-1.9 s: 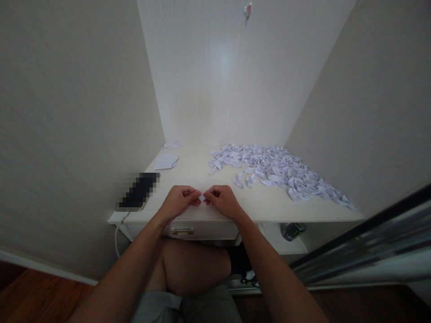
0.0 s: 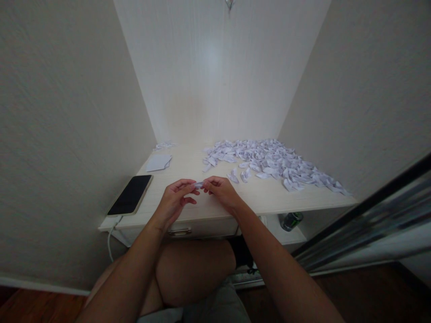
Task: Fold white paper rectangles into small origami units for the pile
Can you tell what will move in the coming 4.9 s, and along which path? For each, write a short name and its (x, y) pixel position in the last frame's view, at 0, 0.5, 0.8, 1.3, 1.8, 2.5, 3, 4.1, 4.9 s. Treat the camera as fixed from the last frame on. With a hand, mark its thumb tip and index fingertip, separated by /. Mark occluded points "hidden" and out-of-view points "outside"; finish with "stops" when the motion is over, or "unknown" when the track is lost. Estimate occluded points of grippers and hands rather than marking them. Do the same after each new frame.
small folded white paper unit: (199, 186) (197, 188) (199, 188) (200, 190) (200, 189) (202, 188) (203, 190) (194, 196) (199, 203)
left hand: (196, 186)/(195, 183) (194, 187)/(192, 184) (196, 189)/(195, 184) (198, 193)/(197, 187) (203, 190)/(198, 188) (201, 186)/(201, 185) (204, 193)/(204, 186) (198, 200)/(194, 192) (202, 211)/(198, 206)
right hand: (202, 182)/(202, 186) (201, 188)/(198, 185) (203, 188)/(201, 183) (204, 192)/(202, 186) (203, 189)/(203, 185) (205, 188)/(202, 184) (207, 190)/(204, 183) (200, 202)/(199, 202) (205, 207)/(205, 207)

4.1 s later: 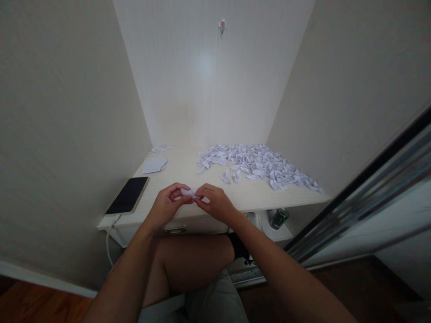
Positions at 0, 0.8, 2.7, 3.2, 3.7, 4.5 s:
white paper rectangle: (154, 165) (154, 165) (154, 165) (152, 165) (182, 163) (223, 223)
left hand: (193, 197)/(190, 190) (197, 206)/(193, 203) unknown
right hand: (195, 199)/(195, 200) (200, 203)/(200, 204) (155, 173)/(157, 165) (155, 166)/(156, 167) (186, 152)/(187, 152) (260, 242)/(246, 215)

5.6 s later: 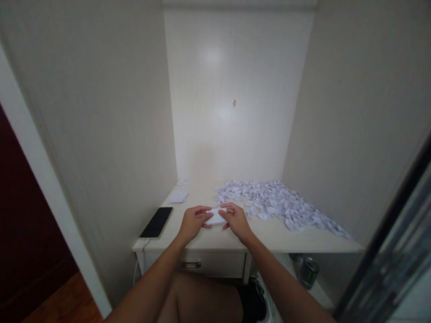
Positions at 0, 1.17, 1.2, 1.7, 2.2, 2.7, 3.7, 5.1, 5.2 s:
white paper rectangle: (215, 216) (213, 226) (212, 226) (211, 227) (213, 228) (212, 228) (209, 210) stops
left hand: (216, 213)/(213, 209) (210, 223)/(208, 219) (210, 223)/(208, 220) (210, 223)/(208, 221) (210, 225)/(208, 219) (211, 226)/(208, 220) (205, 205)/(203, 205) (204, 208)/(202, 207) (205, 208)/(202, 203)
right hand: (220, 211)/(222, 209) (217, 221)/(216, 220) (217, 221)/(215, 220) (216, 223)/(214, 220) (218, 222)/(215, 219) (216, 222)/(216, 219) (211, 197)/(213, 201) (208, 208)/(208, 211) (209, 208)/(209, 211)

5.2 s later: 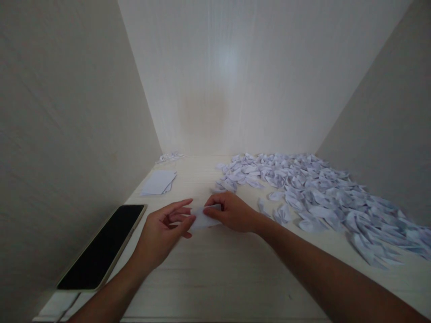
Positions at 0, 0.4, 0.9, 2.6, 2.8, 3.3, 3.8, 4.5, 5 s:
white paper rectangle: (203, 216) (198, 206) (199, 208) (195, 203) (196, 212) (200, 202) (199, 203) (194, 199) (194, 201)
left hand: (195, 215)/(192, 199) (194, 210)/(185, 191) (197, 214)/(189, 200) unknown
right hand: (205, 209)/(205, 214) (200, 200)/(201, 206) (202, 199)/(202, 206) (196, 198)/(196, 202) (199, 205)/(203, 209) (205, 197)/(206, 203) (208, 195)/(206, 194) (198, 204)/(204, 216) (196, 204)/(201, 214)

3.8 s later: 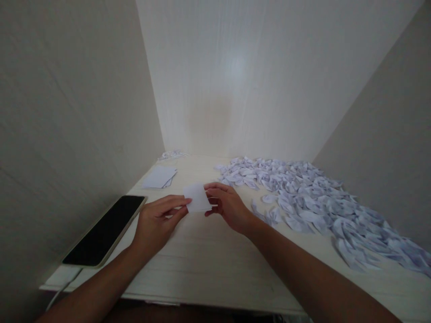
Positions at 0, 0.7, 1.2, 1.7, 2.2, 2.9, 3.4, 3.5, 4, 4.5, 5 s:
white paper rectangle: (197, 198) (193, 194) (192, 196) (191, 199) (190, 200) (188, 203) (190, 202) (191, 200) (190, 200) (185, 202) (185, 204)
left hand: (188, 206)/(192, 201) (188, 204)/(191, 202) (186, 202)/(182, 195) (186, 203)/(183, 193) (185, 202)/(183, 193) (186, 201)/(182, 191) (189, 204)/(186, 196) (190, 205)/(186, 199) (189, 205)/(187, 195) (196, 207)/(191, 190) (197, 209)/(191, 191)
right hand: (206, 192)/(204, 191) (196, 198)/(200, 210) (194, 199)/(198, 208) (193, 202)/(198, 190) (191, 202)/(193, 197) (191, 201)/(193, 202) (195, 197)/(197, 203) (196, 197)/(197, 202) (195, 197)/(195, 202) (191, 199)/(191, 204) (191, 200)/(189, 203)

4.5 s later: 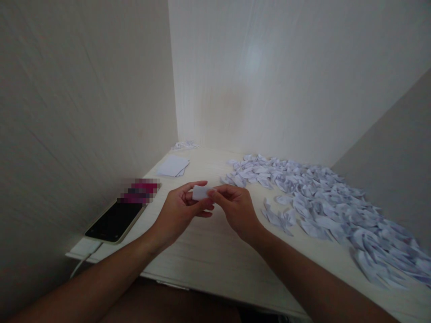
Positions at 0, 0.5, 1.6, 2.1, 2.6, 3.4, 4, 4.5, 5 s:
white paper rectangle: (202, 193) (202, 195) (210, 195) stops

